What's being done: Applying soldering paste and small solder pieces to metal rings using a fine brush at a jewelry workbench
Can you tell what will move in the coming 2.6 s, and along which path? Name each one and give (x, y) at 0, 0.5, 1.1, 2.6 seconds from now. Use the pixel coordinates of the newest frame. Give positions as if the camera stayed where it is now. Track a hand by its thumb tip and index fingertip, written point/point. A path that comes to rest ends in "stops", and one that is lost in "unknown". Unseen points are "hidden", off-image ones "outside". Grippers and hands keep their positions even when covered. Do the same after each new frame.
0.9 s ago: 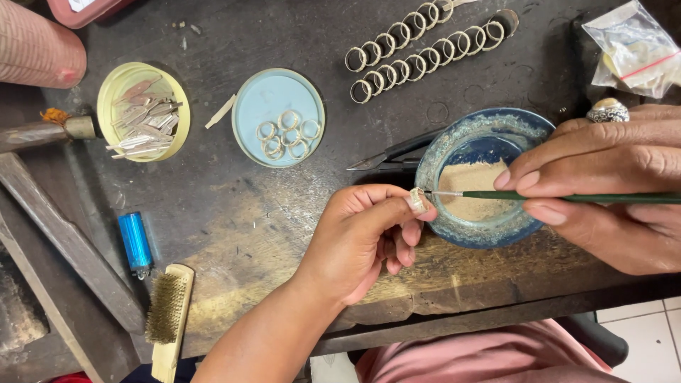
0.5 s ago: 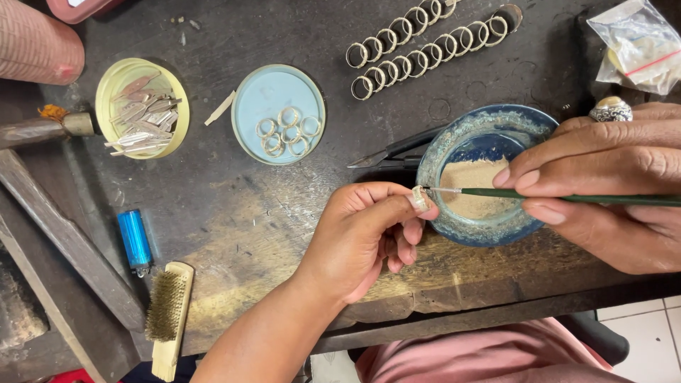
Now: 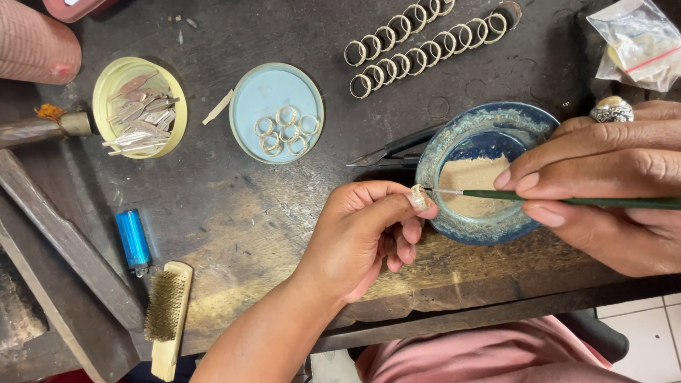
small silver ring: (418, 198) (421, 208) (409, 217) (433, 206)
fine green-handled brush: (564, 199) (590, 164) (645, 141) (607, 222)
left hand: (420, 201)/(432, 213) (421, 207)/(422, 217) (402, 221)/(409, 227) (430, 217)/(419, 223)
right hand: (535, 201)/(519, 181) (555, 184)/(542, 162) (572, 152)/(566, 142) (570, 232)/(551, 203)

